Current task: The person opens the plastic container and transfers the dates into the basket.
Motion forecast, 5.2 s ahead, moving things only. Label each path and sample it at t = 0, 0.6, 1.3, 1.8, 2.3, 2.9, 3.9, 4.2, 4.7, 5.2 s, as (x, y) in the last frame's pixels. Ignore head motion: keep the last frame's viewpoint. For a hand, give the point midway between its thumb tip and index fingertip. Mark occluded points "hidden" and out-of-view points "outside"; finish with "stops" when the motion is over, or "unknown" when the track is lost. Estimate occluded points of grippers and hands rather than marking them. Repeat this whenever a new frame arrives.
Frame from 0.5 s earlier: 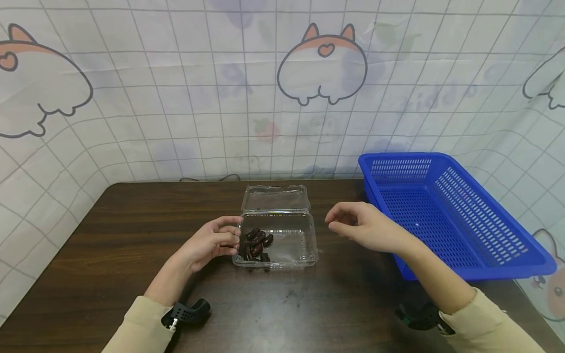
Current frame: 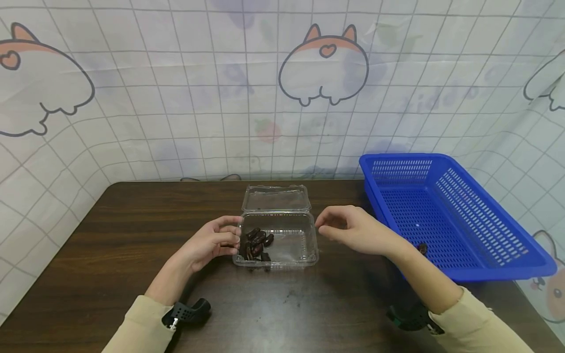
right hand: (316, 228) (303, 233) (286, 242) (274, 245) (267, 249) (265, 247) (268, 243) stops

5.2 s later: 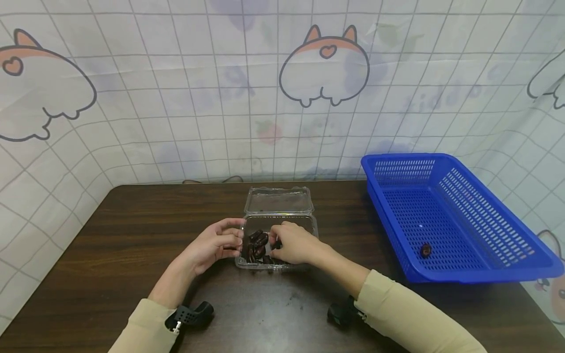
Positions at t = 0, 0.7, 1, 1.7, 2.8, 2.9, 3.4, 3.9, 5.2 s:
dark brown date: (276, 244) (278, 243) (279, 241) (289, 238) (305, 230) (309, 229) (324, 225) (333, 223) (389, 217)
right hand: (272, 247) (271, 244) (273, 242) (283, 239) (299, 233) (302, 231) (317, 226) (327, 223) (379, 217)

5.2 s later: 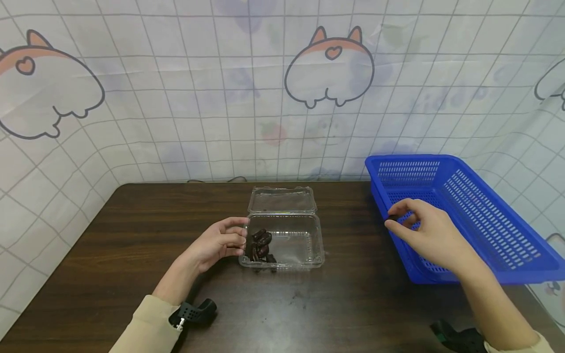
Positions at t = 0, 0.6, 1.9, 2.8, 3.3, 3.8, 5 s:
dark brown date: (393, 218) (410, 218) (420, 224) (422, 253) stops
right hand: (382, 218) (398, 217) (408, 224) (412, 224) (394, 219) (376, 219) (341, 225)

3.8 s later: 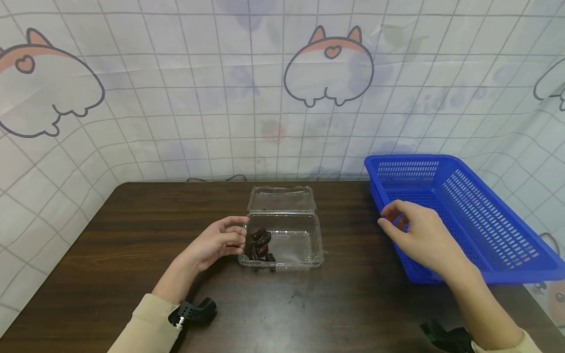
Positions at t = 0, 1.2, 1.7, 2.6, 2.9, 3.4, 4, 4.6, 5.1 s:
right hand: (375, 219) (340, 225) (332, 228) (317, 237) (310, 241) (305, 242) (295, 241) (287, 245) (283, 248)

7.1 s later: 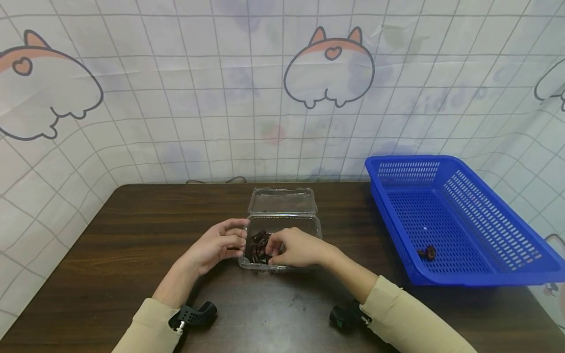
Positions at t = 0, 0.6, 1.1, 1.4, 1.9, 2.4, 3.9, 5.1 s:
dark brown date: hidden (272, 258) (275, 251) (281, 247) (294, 245) (310, 244) (349, 235) (368, 230)
right hand: (269, 256) (272, 256) (272, 246) (276, 243) (289, 242) (304, 241) (343, 233) (362, 225)

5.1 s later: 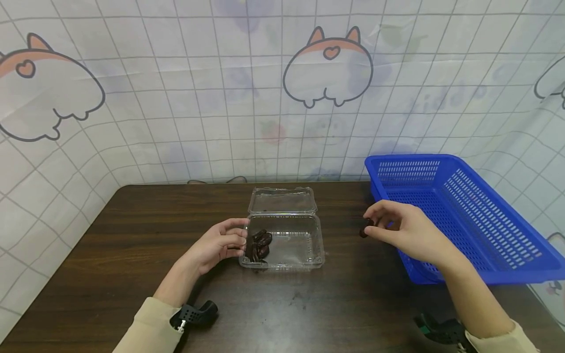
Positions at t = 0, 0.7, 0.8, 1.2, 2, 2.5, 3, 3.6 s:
dark brown date: (365, 227) (379, 225) (383, 223) (397, 219) (409, 218) (410, 221) (411, 224) (413, 226)
right hand: (360, 223) (374, 220) (376, 219) (391, 215) (405, 214) (406, 214) stops

